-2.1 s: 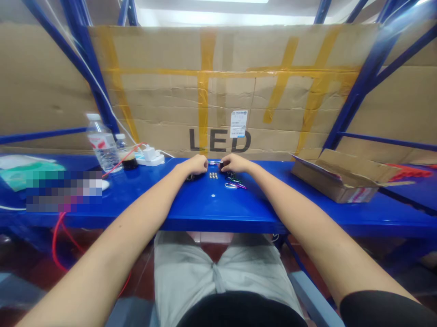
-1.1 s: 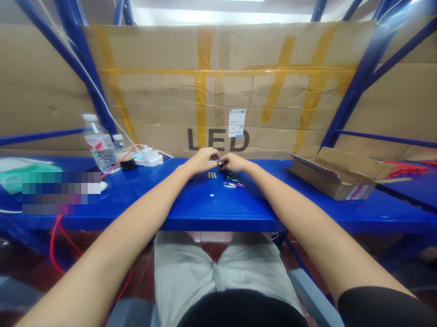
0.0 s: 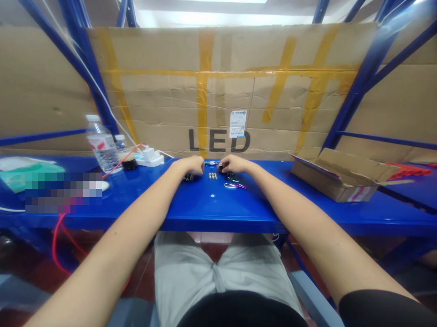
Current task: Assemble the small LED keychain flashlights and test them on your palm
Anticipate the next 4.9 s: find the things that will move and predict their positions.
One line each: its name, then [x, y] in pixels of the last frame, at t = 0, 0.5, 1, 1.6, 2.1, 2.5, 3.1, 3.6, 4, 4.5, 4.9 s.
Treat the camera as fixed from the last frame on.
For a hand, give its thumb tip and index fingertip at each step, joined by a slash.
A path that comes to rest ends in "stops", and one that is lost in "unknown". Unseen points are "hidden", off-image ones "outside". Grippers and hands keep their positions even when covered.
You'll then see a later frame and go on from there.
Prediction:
black mini LED flashlight: [219, 165] [220, 166] [220, 165] [222, 165] [218, 160] [209, 151] [218, 153] stops
left hand: [198, 176]/[201, 174] [198, 175]/[200, 174] [215, 167]/[218, 165] [219, 168]/[220, 165] [218, 155]/[217, 154] [210, 145]/[211, 141] [218, 156]/[220, 154] [216, 152]/[215, 161] [218, 157]/[219, 158] [219, 157]/[218, 158] [224, 156]/[222, 157]
right hand: [223, 173]/[218, 171] [223, 174]/[219, 172] [224, 172]/[219, 172] [222, 173]/[220, 171] [224, 164]/[220, 162] [228, 173]/[228, 173] [222, 151]/[222, 152] [221, 154]/[221, 156] [222, 156]/[222, 161] [222, 158]/[226, 162] [221, 158]/[229, 160]

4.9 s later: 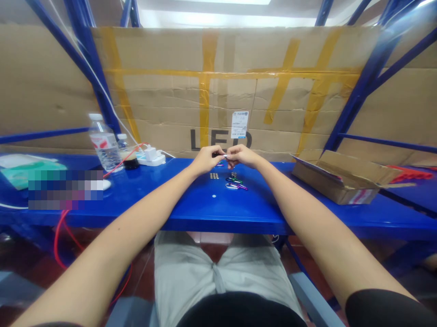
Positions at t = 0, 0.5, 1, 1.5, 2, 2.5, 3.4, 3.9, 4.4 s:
black mini LED flashlight: [223, 155] [222, 154] [223, 155] [224, 155] [215, 152] [214, 152] [217, 153] stops
small carabiner clip: hidden hidden hidden [231, 180] [231, 180] [230, 180] [222, 153] stops
left hand: [225, 157]/[224, 158] [224, 156]/[222, 157] [225, 156]/[223, 157] [225, 155]/[223, 157] [216, 153]/[217, 151] [216, 153]/[217, 152] [220, 154]/[214, 159] stops
right hand: [222, 159]/[230, 160] [222, 159]/[229, 162] [226, 159]/[232, 158] [226, 159]/[228, 160] [227, 172]/[227, 171] [230, 182]/[228, 180] [219, 157]/[223, 157] [219, 152]/[222, 151] [221, 150]/[225, 152]

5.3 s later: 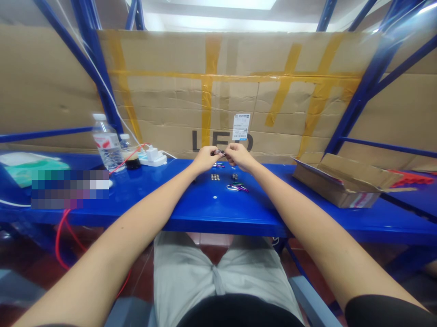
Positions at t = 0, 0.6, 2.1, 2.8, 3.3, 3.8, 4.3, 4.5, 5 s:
black mini LED flashlight: [218, 153] [221, 153] [222, 153] [222, 154] [215, 162] [214, 163] [218, 164] stops
small carabiner clip: [224, 152] [224, 153] [227, 162] hidden hidden hidden hidden hidden hidden
left hand: [223, 154]/[215, 158] [220, 153]/[220, 154] [220, 157]/[224, 153] [220, 154]/[228, 148] [204, 126]/[224, 140] [199, 128]/[223, 140] [197, 127]/[219, 134] stops
right hand: [223, 153]/[230, 151] [226, 153]/[229, 153] [221, 156]/[220, 159] [219, 161]/[222, 158] [213, 171]/[213, 167] [214, 175]/[212, 171] [217, 174]/[215, 171] stops

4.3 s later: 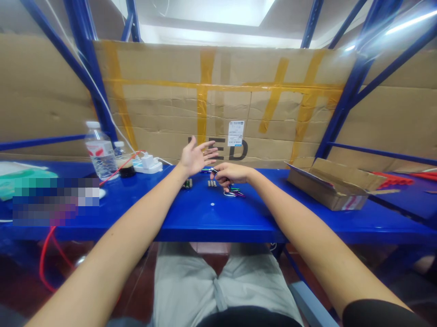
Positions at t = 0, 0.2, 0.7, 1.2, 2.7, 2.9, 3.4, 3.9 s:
left hand: [194, 134]/[215, 141] [194, 135]/[216, 141] [194, 135]/[217, 142] [194, 135]/[216, 142] [194, 138]/[217, 146] [195, 138]/[218, 146] [195, 137]/[217, 147] [217, 164]/[217, 163]
right hand: [214, 181]/[212, 177] [216, 181]/[213, 176] [217, 180]/[213, 177] [215, 182]/[211, 178] [213, 179]/[210, 179] [214, 179]/[210, 180] [214, 180]/[211, 180] [219, 176]/[218, 170]

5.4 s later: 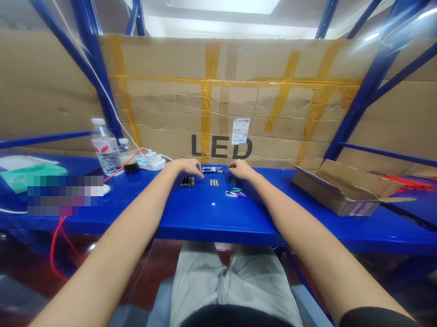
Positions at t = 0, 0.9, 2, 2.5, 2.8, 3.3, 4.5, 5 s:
silver mini LED flashlight: hidden [222, 167] [230, 169] [231, 167] [232, 168] [233, 172] stops
left hand: [201, 179]/[199, 174] [224, 175]/[228, 165] [212, 182]/[218, 179] [209, 181]/[214, 183] [210, 177]/[222, 179] [211, 178]/[219, 183] [206, 179]/[209, 183] [209, 179]/[209, 180]
right hand: [230, 171]/[227, 172] [221, 170]/[223, 171] [231, 171]/[230, 174] [233, 171]/[230, 171] [234, 173]/[231, 172] [236, 176]/[233, 176] stops

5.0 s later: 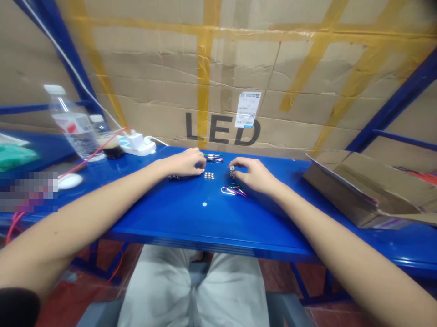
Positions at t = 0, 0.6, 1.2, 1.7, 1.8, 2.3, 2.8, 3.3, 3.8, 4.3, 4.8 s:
left hand: [203, 170]/[203, 171] [227, 172]/[228, 171] [227, 171]/[229, 170] [216, 162]/[222, 161] [205, 159]/[211, 161] [197, 167]/[200, 172] [198, 170]/[204, 172] [216, 164]/[219, 163] [224, 172]/[228, 169] [192, 168]/[196, 171] [189, 168]/[191, 174]

